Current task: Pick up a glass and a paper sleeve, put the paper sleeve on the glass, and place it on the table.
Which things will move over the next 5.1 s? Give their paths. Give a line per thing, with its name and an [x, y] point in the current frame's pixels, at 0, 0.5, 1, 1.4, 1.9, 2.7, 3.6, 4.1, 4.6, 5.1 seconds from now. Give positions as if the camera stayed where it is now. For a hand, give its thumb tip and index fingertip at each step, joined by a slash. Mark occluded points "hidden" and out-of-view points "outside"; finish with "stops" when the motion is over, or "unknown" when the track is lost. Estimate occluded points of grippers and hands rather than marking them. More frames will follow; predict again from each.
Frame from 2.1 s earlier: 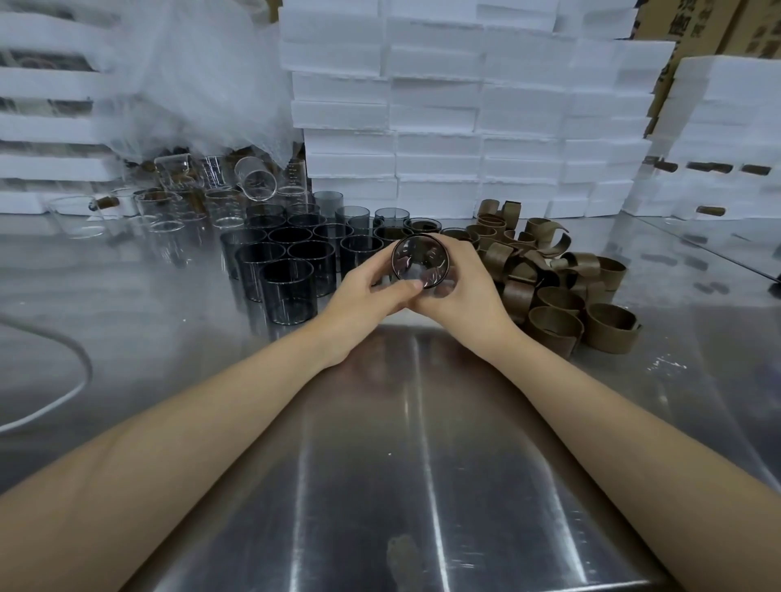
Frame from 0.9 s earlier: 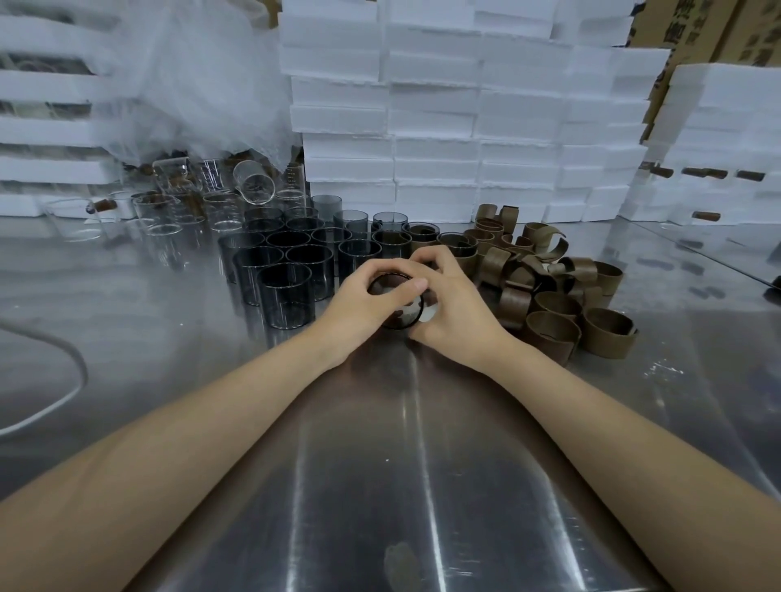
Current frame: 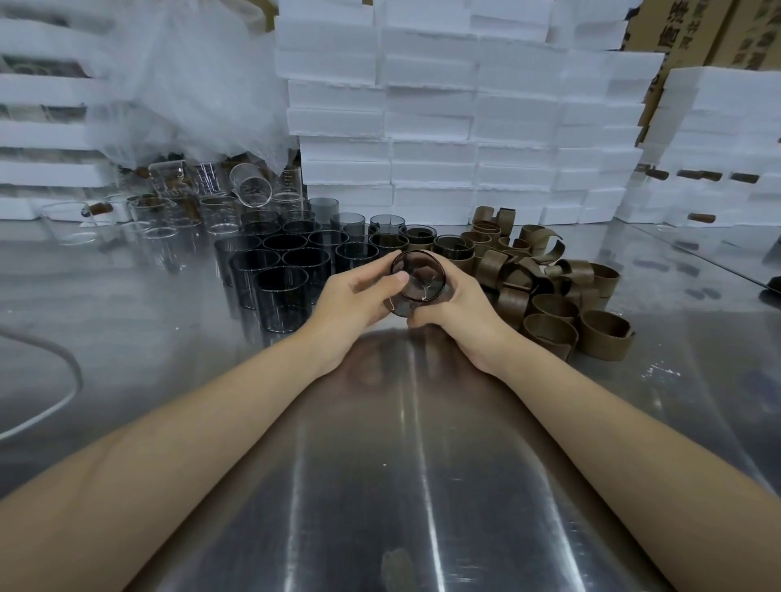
smoky gray glass cup: [416, 282] [401, 289] [408, 292] [405, 294] [400, 293] [413, 284] [437, 275] [411, 290] [407, 286] [393, 282]
left hand: [402, 279]/[406, 256] [372, 247]/[402, 272] [432, 314]/[422, 249] [411, 272]/[422, 262] [437, 307]/[420, 266] [428, 288]/[418, 240] [441, 300]/[442, 255] [438, 309]/[380, 239] [440, 304]/[410, 280] [423, 298]/[382, 267]
right hand: [412, 326]/[399, 264] [383, 312]/[396, 263] [418, 259]/[382, 286] [411, 261]/[378, 289] [407, 264]/[376, 291] [422, 257]/[386, 292] [403, 307]/[398, 278] [396, 330]/[417, 294] [411, 315]/[406, 263] [398, 336]/[410, 237]

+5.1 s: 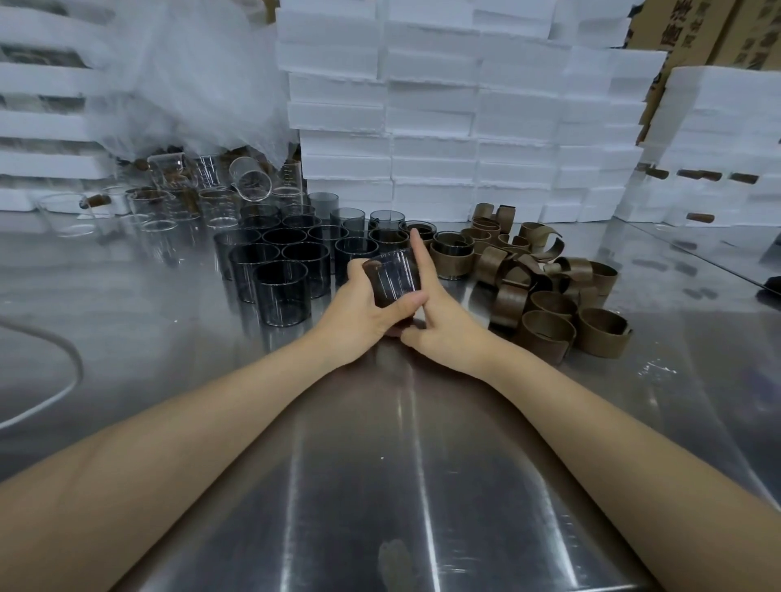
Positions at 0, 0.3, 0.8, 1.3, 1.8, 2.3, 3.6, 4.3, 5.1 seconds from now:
smoky gray glass cup: [393, 277] [411, 284] [412, 281] [413, 280] [386, 290] [388, 287] [408, 276] [397, 284] [382, 284]
brown paper sleeve: [509, 305] [509, 305] [509, 305] [509, 305] [509, 305] [509, 305] [509, 305] [508, 305] [428, 306]
left hand: [422, 293]/[382, 262] [440, 309]/[410, 263] [424, 287]/[407, 276] [414, 274]/[405, 283] [407, 274]/[387, 256] [371, 236]/[391, 262] [406, 252]/[407, 228] [400, 265]/[408, 251] [378, 272]/[387, 256]
right hand: [397, 331]/[410, 232] [405, 315]/[391, 284] [399, 322]/[413, 241] [420, 311]/[415, 313] [377, 322]/[390, 264] [368, 323]/[382, 256] [410, 251]/[391, 247] [491, 285]/[498, 279] [439, 286]/[457, 298]

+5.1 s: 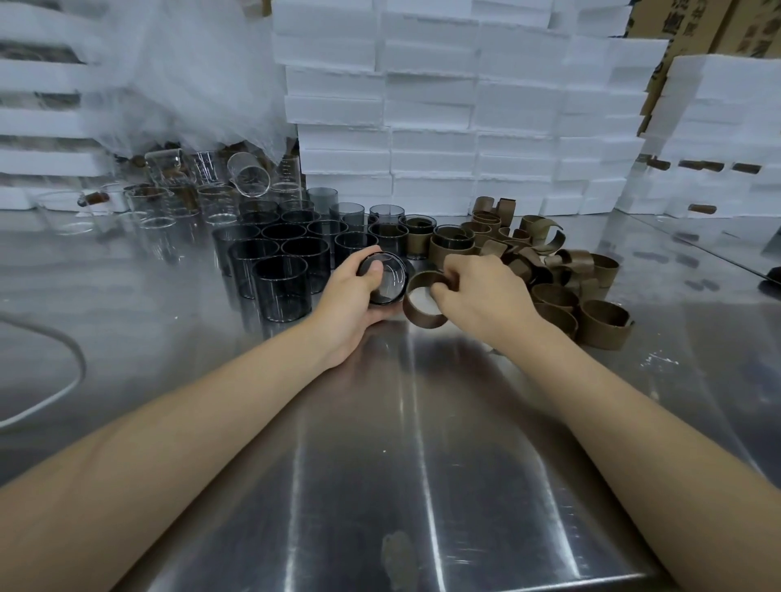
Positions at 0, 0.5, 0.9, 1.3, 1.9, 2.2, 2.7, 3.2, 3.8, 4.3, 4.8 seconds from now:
smoky gray glass cup: [382, 278] [389, 278] [405, 283] [407, 281] [414, 286] [412, 285] [408, 285] [415, 278] [421, 270] [422, 263] [406, 265]
brown paper sleeve: [428, 299] [423, 272] [422, 271] [411, 275] [414, 282] [412, 284] [408, 284] [416, 274] [421, 266] [422, 265] [406, 265]
left hand: [379, 266]/[387, 250] [400, 269]/[390, 242] [411, 256]/[417, 246] [419, 296]/[405, 240] [405, 298]/[404, 245] [399, 296]/[401, 243] [400, 298]/[396, 241] [406, 284]/[392, 245] [401, 250]/[420, 266] [413, 264]/[416, 254] [410, 302]/[382, 254]
right hand: [440, 280]/[458, 291] [440, 261]/[452, 295] [439, 264]/[444, 305] [432, 268]/[427, 303] [434, 274]/[421, 273] [424, 279]/[416, 269] [417, 275]/[416, 261] [426, 247]/[419, 263] [446, 232]/[413, 250] [448, 238]/[423, 239] [427, 289]/[434, 247]

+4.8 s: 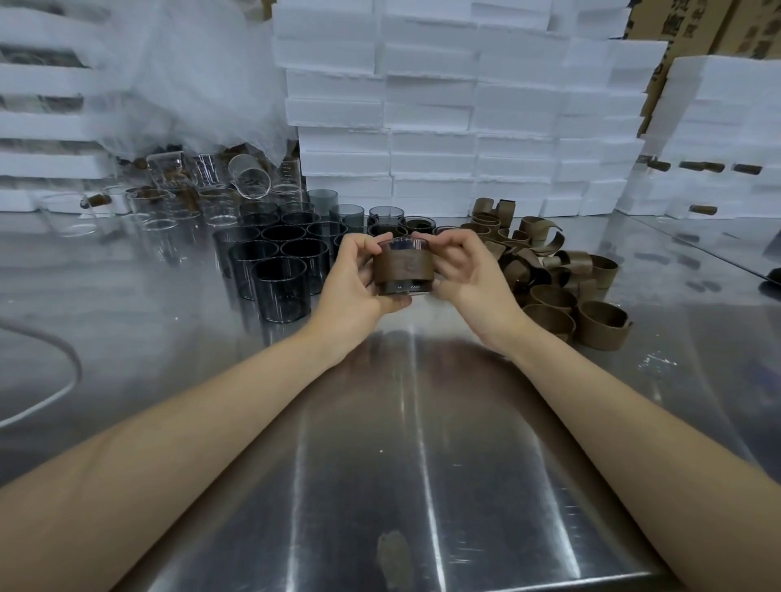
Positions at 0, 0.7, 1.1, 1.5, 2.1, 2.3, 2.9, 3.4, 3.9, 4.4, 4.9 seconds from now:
smoky gray glass cup: [404, 266] [407, 274] [405, 273] [410, 285] [413, 287] [421, 286] [452, 271] [445, 261] [437, 250] stops
brown paper sleeve: [404, 266] [407, 275] [404, 274] [410, 286] [413, 290] [421, 294] [451, 277] [443, 268] [438, 255] stops
smoky gray glass cup: [345, 248] [345, 248] [345, 248] [345, 248] [345, 248] [345, 248] [355, 254] [357, 260] [382, 274] [424, 271] [428, 276]
left hand: [408, 303]/[380, 255] [410, 308]/[384, 264] [394, 310]/[385, 254] [380, 304]/[397, 246] [386, 308]/[404, 262] [385, 303]/[401, 255] [378, 301]/[384, 252] [379, 301]/[384, 258] [390, 295]/[400, 259] [422, 299]/[401, 251] [409, 292]/[405, 250]
right hand: [425, 290]/[432, 248] [414, 305]/[432, 259] [404, 304]/[422, 248] [419, 314]/[406, 257] [408, 307]/[401, 260] [411, 304]/[415, 280] [468, 266]/[459, 243] [445, 288]/[441, 256] [427, 306]/[427, 261] [407, 310]/[420, 250] [403, 310]/[420, 252]

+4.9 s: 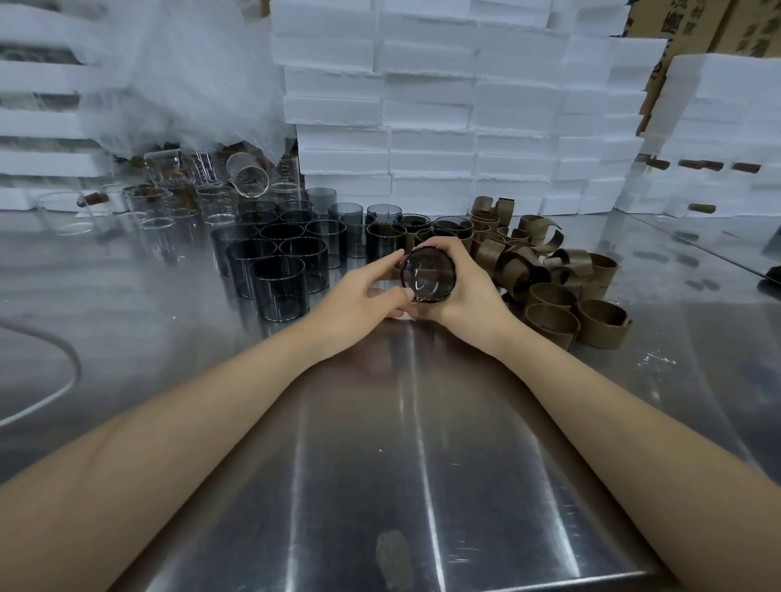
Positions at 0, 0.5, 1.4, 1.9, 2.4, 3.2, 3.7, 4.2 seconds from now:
smoky gray glass cup: [427, 275] [415, 285] [410, 276] [422, 270] [418, 270] [402, 276] [395, 281] [391, 286]
left hand: [408, 290]/[404, 249] [399, 263]/[404, 268] [421, 300]/[409, 253] [399, 280]/[400, 248] [401, 253]/[405, 234] [396, 253]/[410, 243] [426, 279]/[414, 254] [383, 241]/[409, 259]
right hand: [402, 308]/[419, 250] [406, 303]/[400, 252] [402, 307]/[399, 249] [407, 313]/[406, 248] [391, 286]/[411, 250] [415, 249]/[392, 295] [411, 257]/[384, 288] [408, 264]/[382, 296]

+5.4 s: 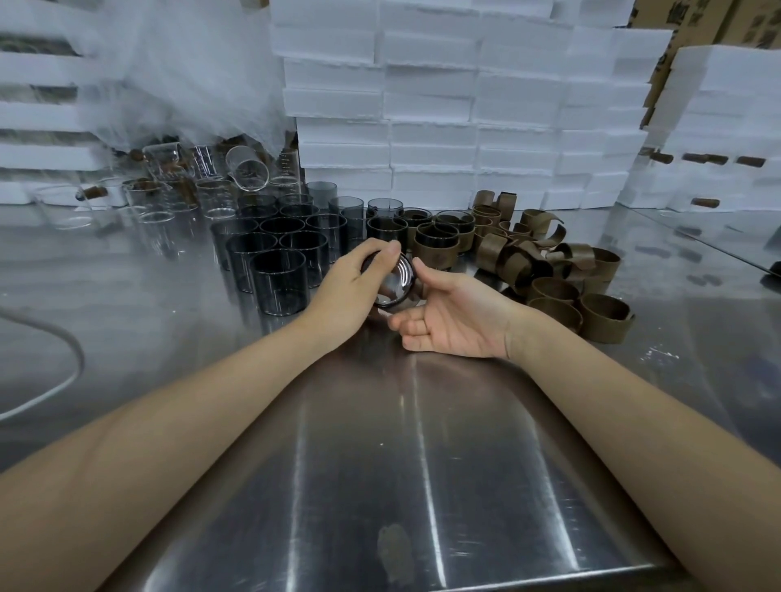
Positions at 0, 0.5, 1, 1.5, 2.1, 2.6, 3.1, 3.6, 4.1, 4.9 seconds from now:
smoky gray glass cup: [389, 280] [397, 270] [398, 274] [425, 264] [404, 271] [387, 256] [414, 255] [419, 260] [414, 264] [399, 273]
left hand: [394, 241]/[406, 257] [399, 246]/[411, 252] [374, 227]/[410, 241] [428, 276]/[429, 229] [425, 250]/[434, 261] [422, 252]/[400, 239] [414, 255]/[421, 254] [429, 258]/[427, 255] [418, 259]/[415, 268] [421, 263]/[413, 251]
right hand: [407, 261]/[377, 295] [413, 255]/[385, 289] [402, 264]/[389, 281] [397, 288]/[418, 267] [388, 320]/[406, 274] [380, 313]/[409, 210] [401, 293]/[434, 213] [404, 302]/[420, 217] [420, 296]/[413, 299] [412, 312]/[405, 269]

